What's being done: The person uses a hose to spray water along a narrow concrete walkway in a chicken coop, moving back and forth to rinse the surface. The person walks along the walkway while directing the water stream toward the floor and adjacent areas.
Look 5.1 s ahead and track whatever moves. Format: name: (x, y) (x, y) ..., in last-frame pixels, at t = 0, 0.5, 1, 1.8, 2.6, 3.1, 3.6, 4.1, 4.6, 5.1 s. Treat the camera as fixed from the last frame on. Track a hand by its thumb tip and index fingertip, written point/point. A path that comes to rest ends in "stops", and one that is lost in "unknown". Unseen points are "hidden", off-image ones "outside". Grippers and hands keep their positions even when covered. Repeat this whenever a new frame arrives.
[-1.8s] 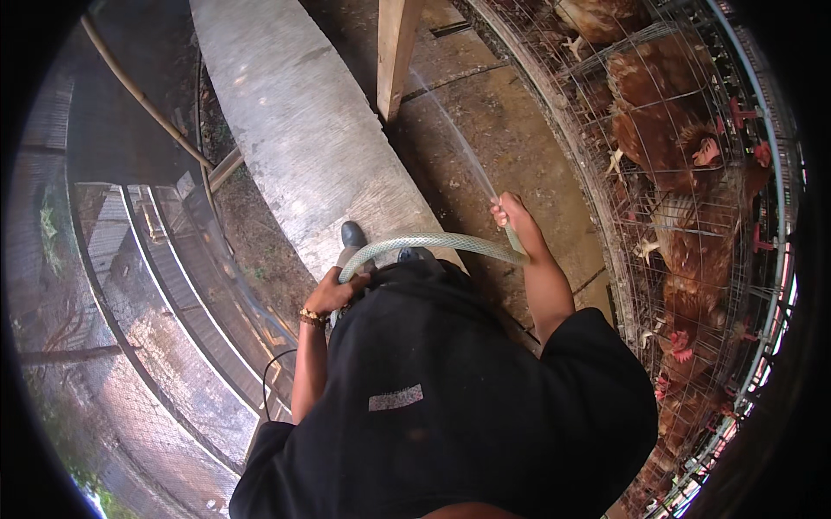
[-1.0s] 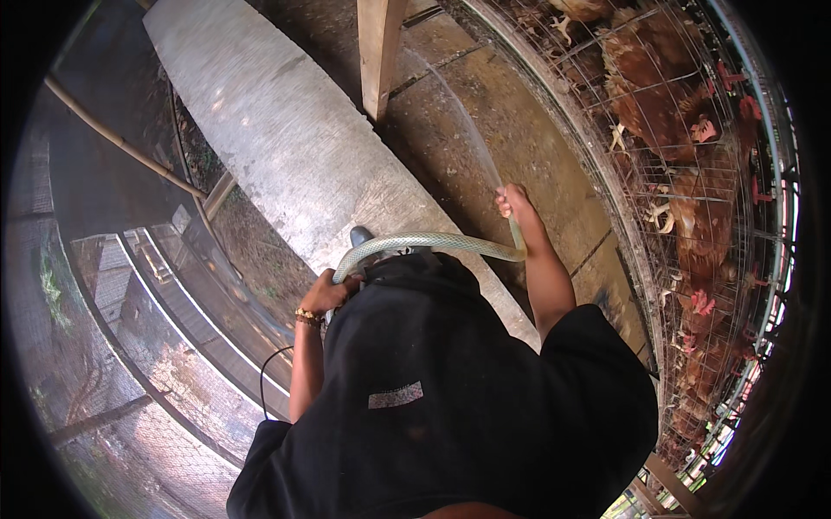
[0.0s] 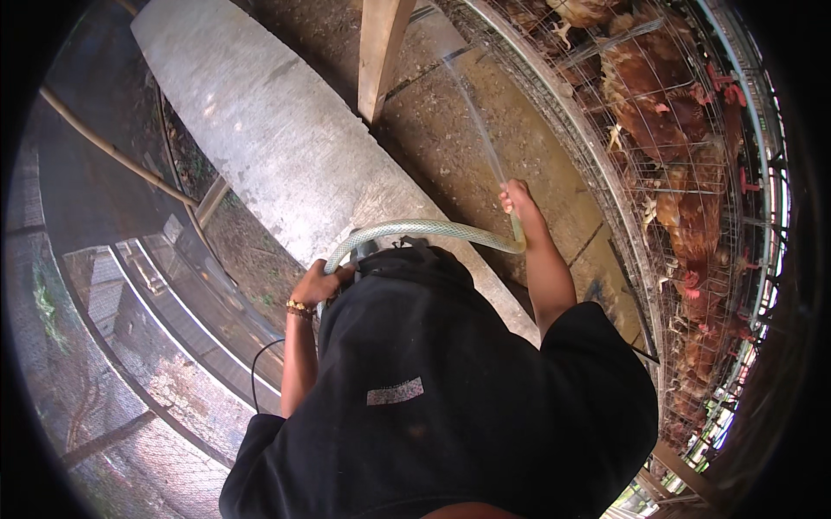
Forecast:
pale green water hose: (418, 227) (416, 225) (414, 223) (406, 219) (402, 221) (404, 237) (444, 279) (478, 326) (503, 364) (511, 365)
left hand: (351, 269)/(333, 275) (349, 263)/(330, 266) (346, 262)/(328, 265) (337, 256)/(321, 260) (331, 255)/(317, 256) (337, 262)/(328, 268) (367, 281)/(354, 288) (425, 310)/(416, 313) (473, 348)/(463, 348) (494, 343)/(482, 345)
right hand: (510, 183)/(503, 187) (503, 186)/(497, 189) (508, 186)/(502, 188) (498, 185)/(490, 186) (486, 190)/(480, 192) (477, 204)/(470, 206) (513, 318)/(503, 320) (524, 366)/(519, 366) (545, 376)/(541, 377) (544, 378)/(539, 374)

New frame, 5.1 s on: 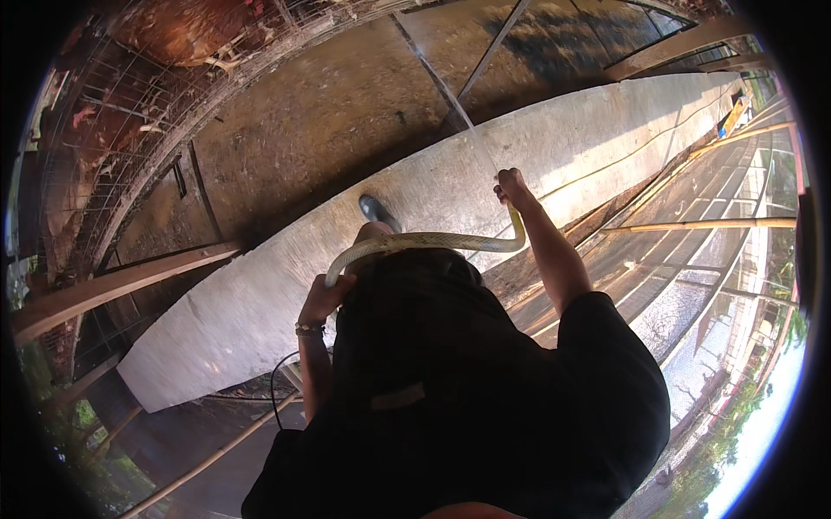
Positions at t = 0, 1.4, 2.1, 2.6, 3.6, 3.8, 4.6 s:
pale green water hose: (426, 240) (435, 157) (535, 90) (607, 98) (657, 82) (660, 84) (660, 75)
left hand: (352, 279)/(346, 294) (374, 165)/(358, 168) (482, 120)/(468, 118) (568, 84)/(560, 77) (653, 80)/(642, 78) (655, 80)/(645, 78) (655, 71)/(648, 69)
right hand: (501, 175)/(496, 177) (504, 166)/(497, 173) (587, 123)/(584, 124) (634, 116)/(640, 116) (676, 176)/(670, 178) (670, 177)/(665, 179) (715, 124)/(706, 131)

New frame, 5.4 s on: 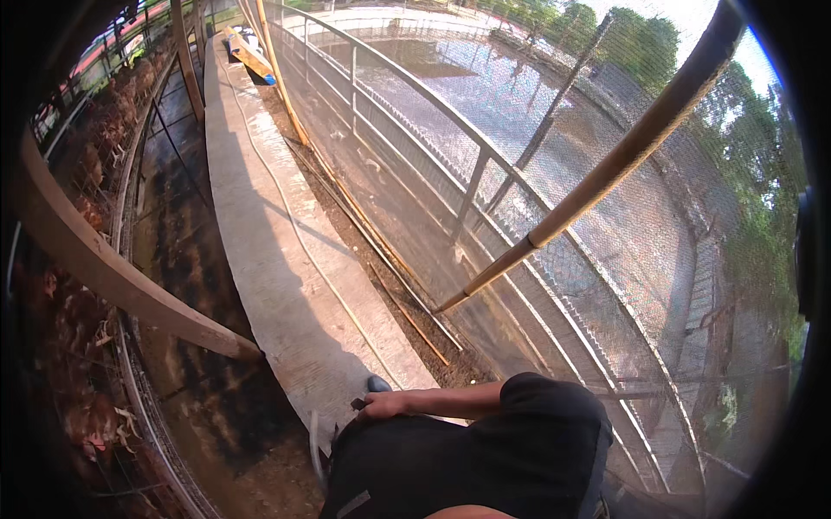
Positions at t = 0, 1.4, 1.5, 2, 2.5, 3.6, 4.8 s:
pale green water hose: (314, 448) (281, 448) (276, 435) (321, 434) (325, 430) (304, 451) (318, 446)
left hand: (320, 456)/(326, 468) (329, 425)/(334, 436) (330, 422)/(336, 433) (346, 442)/(353, 451) (358, 464)/(366, 469) (343, 469)/(348, 475) (340, 457)/(349, 468)
right hand: (358, 418)/(361, 417) (332, 417)/(339, 420) (346, 405)/(354, 410) (375, 369)/(379, 378) (407, 341)/(406, 349) (448, 352)/(447, 358) (421, 333)/(422, 339)

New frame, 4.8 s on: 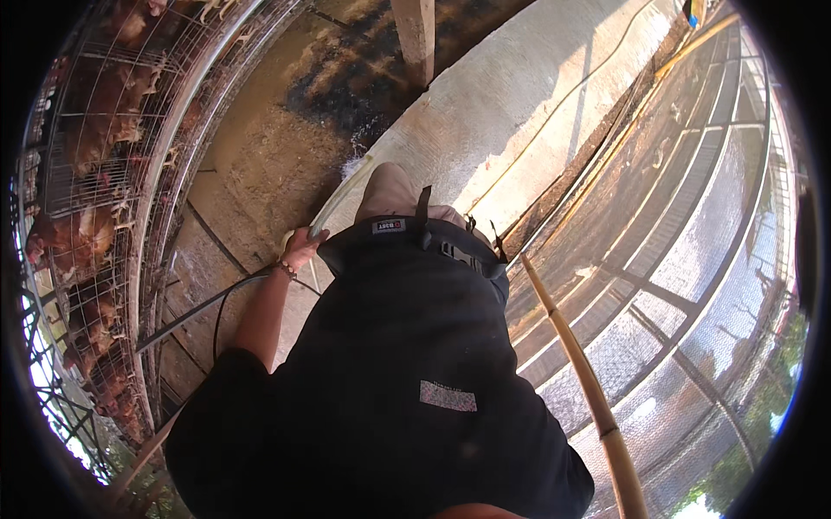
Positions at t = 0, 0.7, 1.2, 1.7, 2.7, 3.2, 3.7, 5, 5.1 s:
pale green water hose: (332, 201) (369, 148) (428, 127) (474, 87) (466, 98) (464, 102) (463, 107) (473, 134) (472, 137)
left hand: (327, 231)/(318, 243) (344, 206)/(338, 200) (410, 186)/(390, 181) (472, 120)/(456, 121) (465, 135)/(453, 132) (464, 139)/(455, 135) (469, 151)/(457, 145) (494, 180)/(481, 181) (494, 182)/(482, 183)
right hand: (500, 273)/(494, 276) (399, 75)/(416, 91) (375, 69)/(380, 78) (395, 68)/(410, 65) (408, 62)/(424, 62) (412, 61)/(425, 63) (407, 70)/(418, 67) (411, 82)/(426, 83) (410, 81)/(426, 83)

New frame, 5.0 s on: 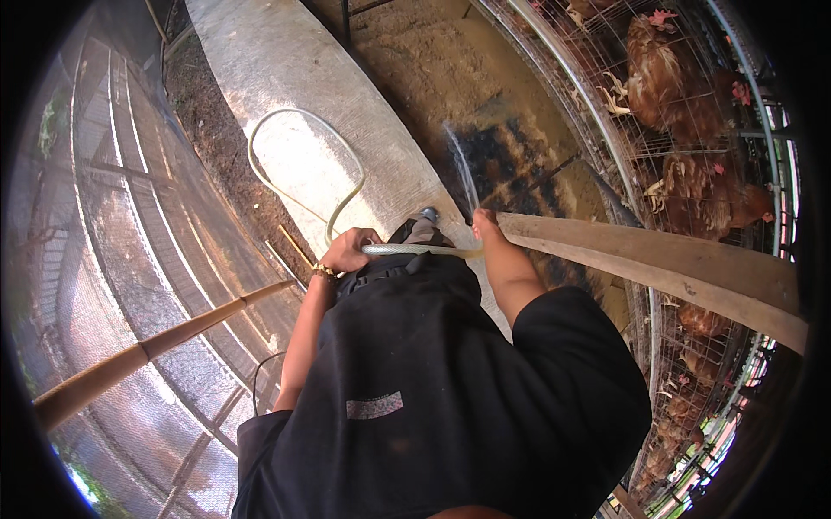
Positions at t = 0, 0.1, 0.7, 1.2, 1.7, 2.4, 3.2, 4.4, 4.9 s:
pale green water hose: (418, 249) (416, 248) (409, 221) (394, 185) (387, 166) (324, 105) (297, 64) (284, 26) (250, 13)
left hand: (376, 256)/(377, 245) (375, 257)/(375, 246) (360, 224)/(363, 216) (349, 178)/(352, 170) (336, 152)/(340, 143) (271, 93)/(278, 84) (249, 47)/(252, 41) (243, 6)/(247, 2) outside
right hand: (478, 210)/(474, 223) (478, 211)/(474, 223) (473, 194)/(468, 203) (454, 163)/(450, 173) (444, 143)/(443, 150) (390, 88)/(387, 92) (362, 55)/(359, 60) (347, 24)/(342, 27) (314, 18)/(306, 21)

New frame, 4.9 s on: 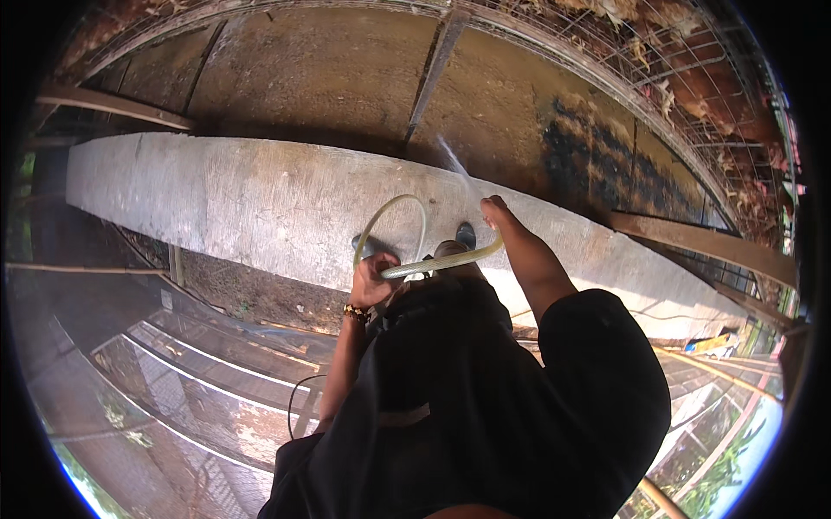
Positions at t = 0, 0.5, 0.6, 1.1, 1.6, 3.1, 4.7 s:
pale green water hose: (444, 262) (437, 268) (441, 264) (456, 255) (413, 224) (384, 193) (540, 287)
left hand: (402, 277)/(397, 267) (401, 264)/(398, 253) (409, 258)/(406, 247) (433, 236)/(434, 226) (396, 198)/(394, 187) (366, 152)/(368, 141) (765, 381)/(778, 376)
right hand: (487, 202)/(484, 212) (483, 223)/(480, 231) (487, 225)/(483, 232) (494, 224)/(489, 230) (467, 215)/(460, 219) (452, 211)/(444, 214) (607, 291)/(607, 286)

